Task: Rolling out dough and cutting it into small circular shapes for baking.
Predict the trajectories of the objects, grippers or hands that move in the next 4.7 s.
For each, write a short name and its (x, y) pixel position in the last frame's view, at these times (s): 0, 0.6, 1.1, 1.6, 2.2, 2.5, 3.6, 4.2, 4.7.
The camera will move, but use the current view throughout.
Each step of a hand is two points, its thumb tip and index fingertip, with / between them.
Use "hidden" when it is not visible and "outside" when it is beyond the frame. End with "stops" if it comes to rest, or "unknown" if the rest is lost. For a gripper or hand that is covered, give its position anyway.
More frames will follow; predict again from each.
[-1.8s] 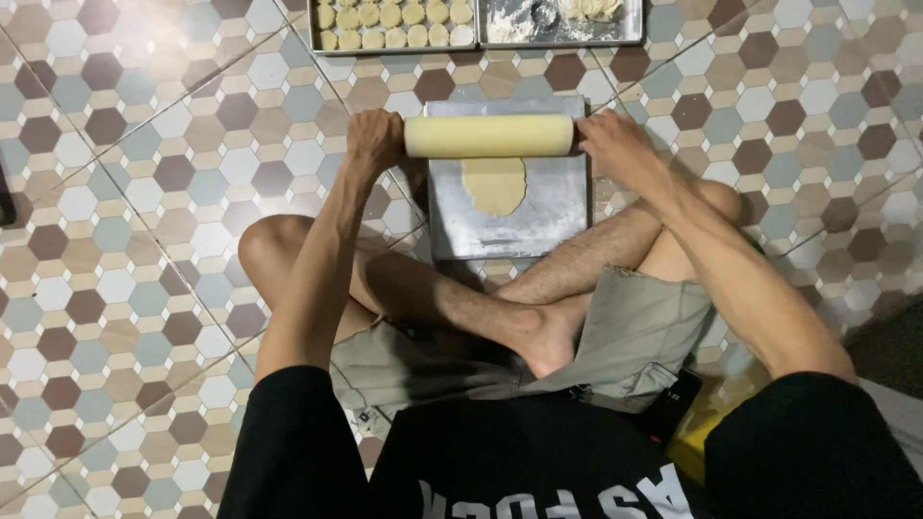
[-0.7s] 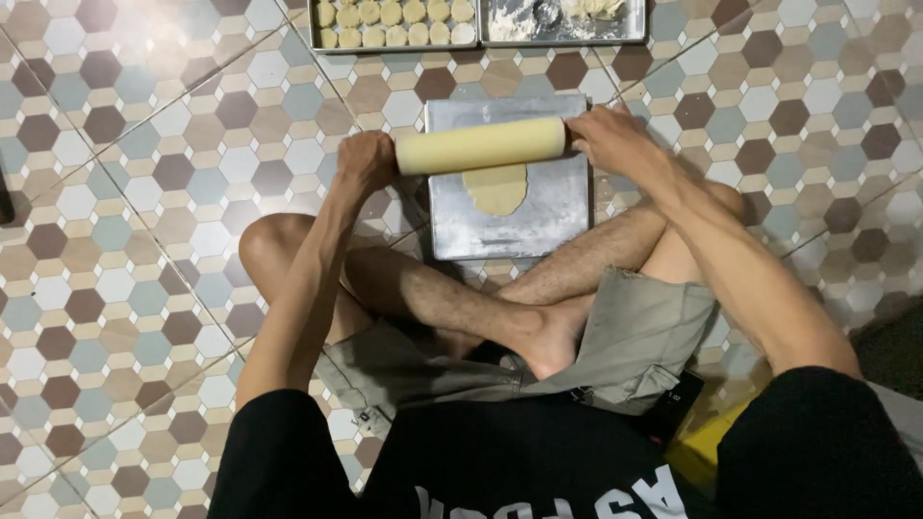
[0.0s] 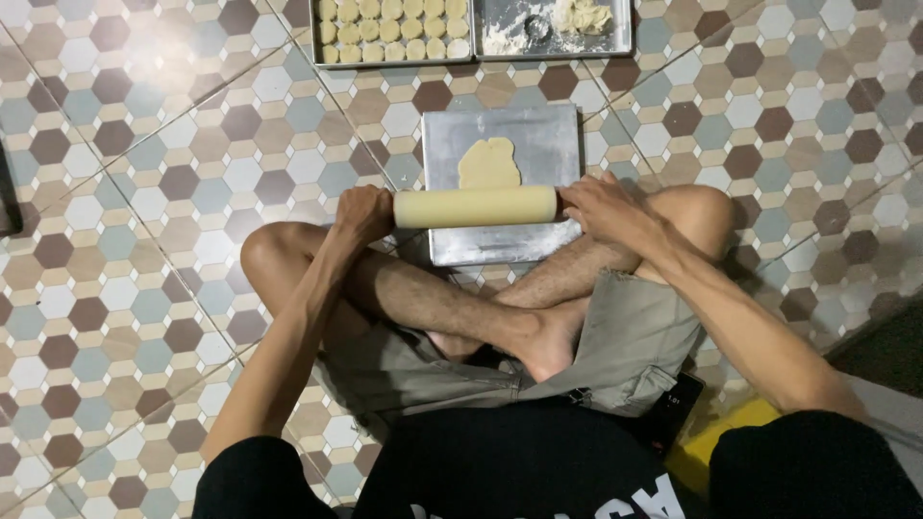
pale yellow rolling pin with wooden handles: (476, 208) (468, 159) (467, 197) (458, 157) (448, 177) (446, 138) (437, 137) (431, 195) (422, 144)
left hand: (386, 210)/(376, 207) (381, 165)/(369, 159) (380, 220)/(369, 210) (378, 188)/(361, 174) (370, 203)/(352, 187) (363, 153)/(347, 140) (355, 157)/(338, 149) (350, 219)/(338, 201) (340, 163)/(323, 152)
right hand: (566, 210)/(560, 195) (560, 167)/(553, 151) (559, 191)/(549, 176) (548, 153)/(542, 135) (538, 175)/(531, 158) (538, 146)/(535, 129) (534, 138)/(531, 135) (522, 203)/(518, 187) (516, 145)/(514, 133)

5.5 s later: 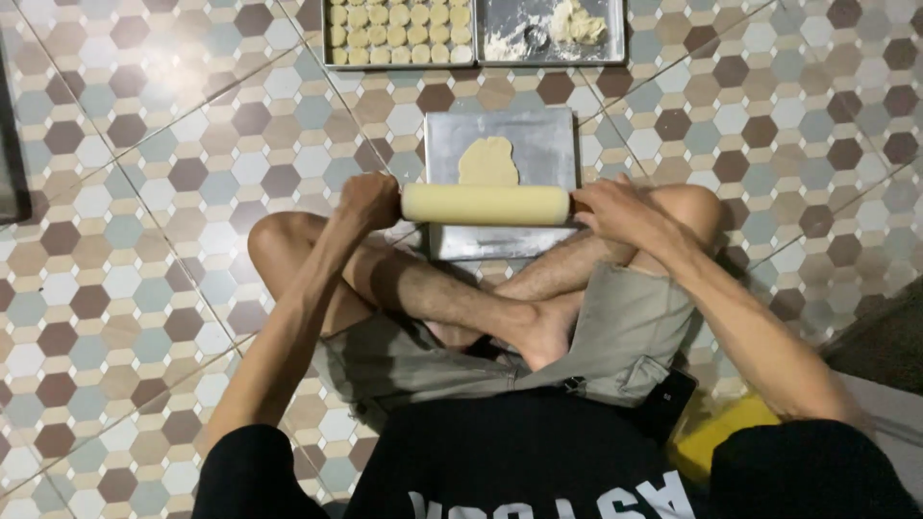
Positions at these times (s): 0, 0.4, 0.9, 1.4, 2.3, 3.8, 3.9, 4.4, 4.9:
pale yellow rolling pin with wooden handles: (486, 205) (544, 195) (539, 180) (529, 177) (514, 150) (523, 105) (549, 81) (665, 22) (656, 32)
left hand: (395, 206)/(379, 202) (455, 203)/(443, 203) (457, 188)/(440, 178) (440, 167)/(428, 161) (421, 143)/(412, 142) (436, 73)/(406, 11) (450, 105)/(425, 70) (445, 165)/(421, 142) (443, 166)/(423, 127)
right hand: (577, 218)/(573, 201) (626, 194)/(619, 184) (623, 178)/(619, 170) (615, 184)/(609, 172) (601, 151)/(600, 139) (552, 174)/(572, 143) (566, 159)/(584, 138) (630, 95)/(651, 104) (629, 95)/(659, 103)

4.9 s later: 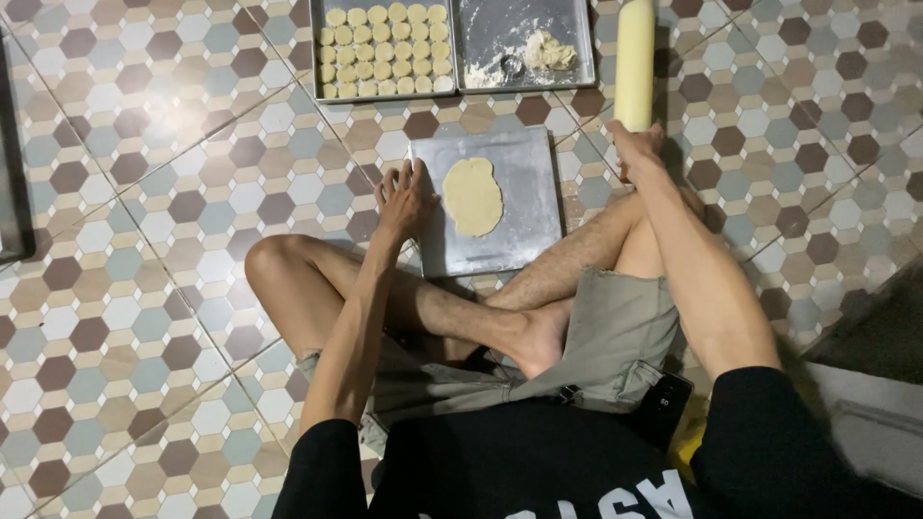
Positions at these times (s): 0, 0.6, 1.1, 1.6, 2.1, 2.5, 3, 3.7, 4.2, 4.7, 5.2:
pale yellow rolling pin with wooden handles: (635, 65) (630, 81) (626, 82) stops
small round metal cookie cutter: (511, 65) (511, 65) (511, 65) (511, 65) (511, 65) (511, 65) (511, 65) (515, 71) (517, 73) (509, 104) (459, 170)
metal tray of dough rounds: (384, 33) (384, 33) (384, 33) (381, 36) (385, 47) (385, 60) stops
metal tray with flour and dough scraps: (522, 26) (522, 26) (522, 26) (523, 28) (531, 44) (532, 48) stops
left hand: (437, 196)/(417, 160) (434, 209)/(422, 166) (460, 101)/(464, 87) (460, 99)/(460, 97) (457, 117)/(461, 114) (467, 121)/(470, 122) (462, 123)/(467, 127) (465, 117)/(472, 122) (466, 122)/(470, 126) (368, 132)/(344, 121) (342, 147)/(313, 137)
right hand: (613, 124)/(642, 130) (611, 138)/(640, 143) (600, 140)/(638, 145) (598, 146)/(634, 152) (612, 160)/(631, 168) (608, 155)/(633, 166) (614, 151)/(647, 153) (522, 105)/(518, 79) (525, 102)/(530, 76) (511, 135)/(510, 108) (472, 195)/(461, 168)

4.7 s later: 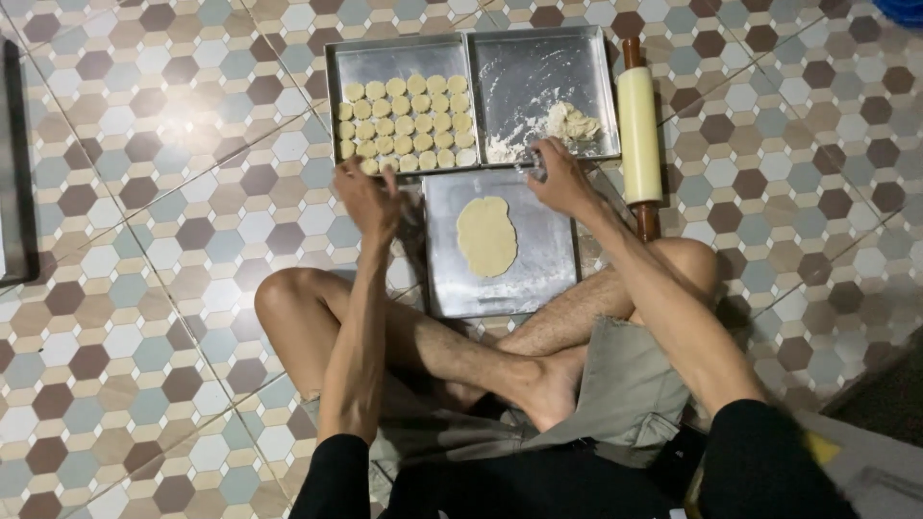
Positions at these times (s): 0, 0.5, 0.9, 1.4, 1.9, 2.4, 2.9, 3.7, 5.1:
small round metal cookie cutter: (534, 163) (481, 222) (477, 219) (477, 216) (475, 212) (475, 209) (476, 212) hidden (480, 222)
left hand: (387, 167)/(363, 156) (360, 180)/(332, 170) (458, 226)/(446, 207) (474, 228)/(470, 213) (473, 226)/(468, 212) (471, 222)/(468, 205) (467, 224)/(465, 226) (500, 258)/(488, 219) (476, 215)/(424, 202)
right hand: (528, 175)/(527, 149) (487, 233)/(477, 206) (485, 228)/(479, 205) (487, 230)/(481, 203) (484, 230)/(479, 202) (485, 222)/(482, 206) (484, 227)/(484, 214) (615, 178)/(621, 165) (492, 216)/(513, 216)

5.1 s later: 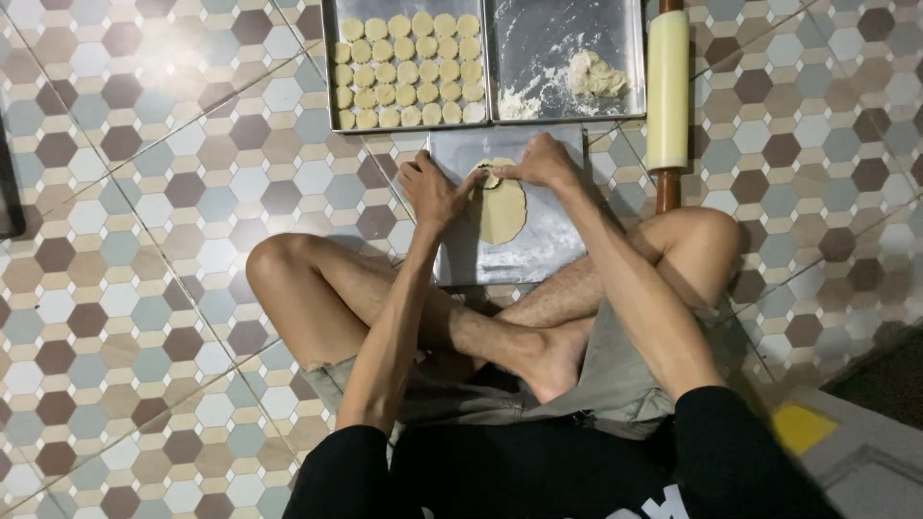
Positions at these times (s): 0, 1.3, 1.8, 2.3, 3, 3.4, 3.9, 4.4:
pale yellow rolling pin with wooden handles: (668, 92) (670, 84) (681, 81) (524, 154) (498, 179) (495, 187) (493, 165) (493, 165)
left hand: (485, 169)/(430, 153) (489, 186)/(483, 168) (512, 215)/(507, 173) (449, 186)/(450, 146) (399, 194)/(396, 179) (402, 192)/(393, 191) (403, 168)/(386, 168) (402, 171)/(387, 169)
right hand: (501, 171)/(524, 172) (624, 111)/(689, 82) (659, 116)/(711, 103) (565, 190)/(561, 141) (558, 209)/(556, 160) (595, 195)/(589, 171) (589, 170)/(595, 159) (591, 170)/(597, 160)

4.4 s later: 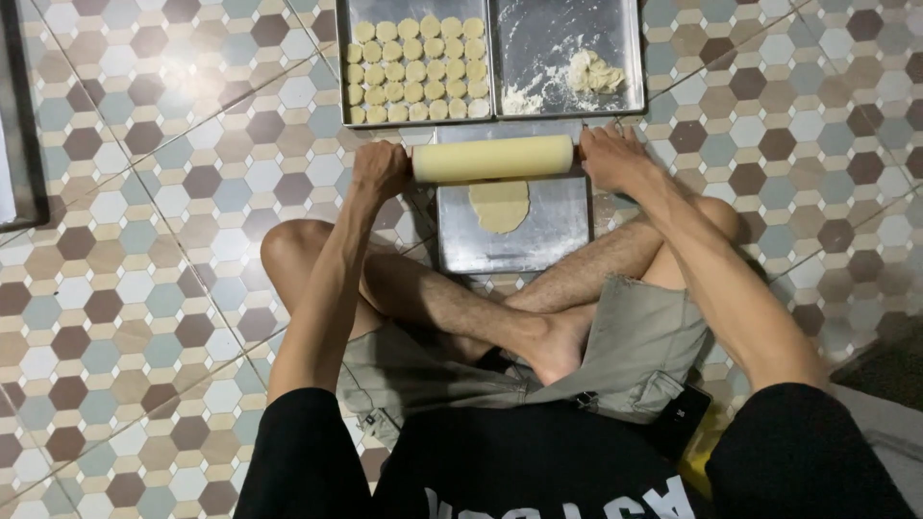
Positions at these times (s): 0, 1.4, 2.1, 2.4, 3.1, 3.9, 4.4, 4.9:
pale yellow rolling pin with wooden handles: (493, 159) (495, 164) (493, 150) (492, 161) (496, 164) (494, 157) (514, 124) (670, 69)
left hand: (405, 165)/(390, 164) (408, 170)/(393, 172) (405, 159)/(390, 158) (407, 165)/(389, 161) (405, 168)/(393, 169) (403, 163)/(392, 163) (411, 71)/(403, 41) (493, 174)/(476, 140)
right hand: (588, 160)/(594, 152) (588, 163)/(591, 152) (589, 150)/(592, 140) (588, 161)/(593, 152) (591, 167)/(594, 155) (588, 158)/(592, 150) (591, 175)/(595, 166) (619, 151)/(622, 175)

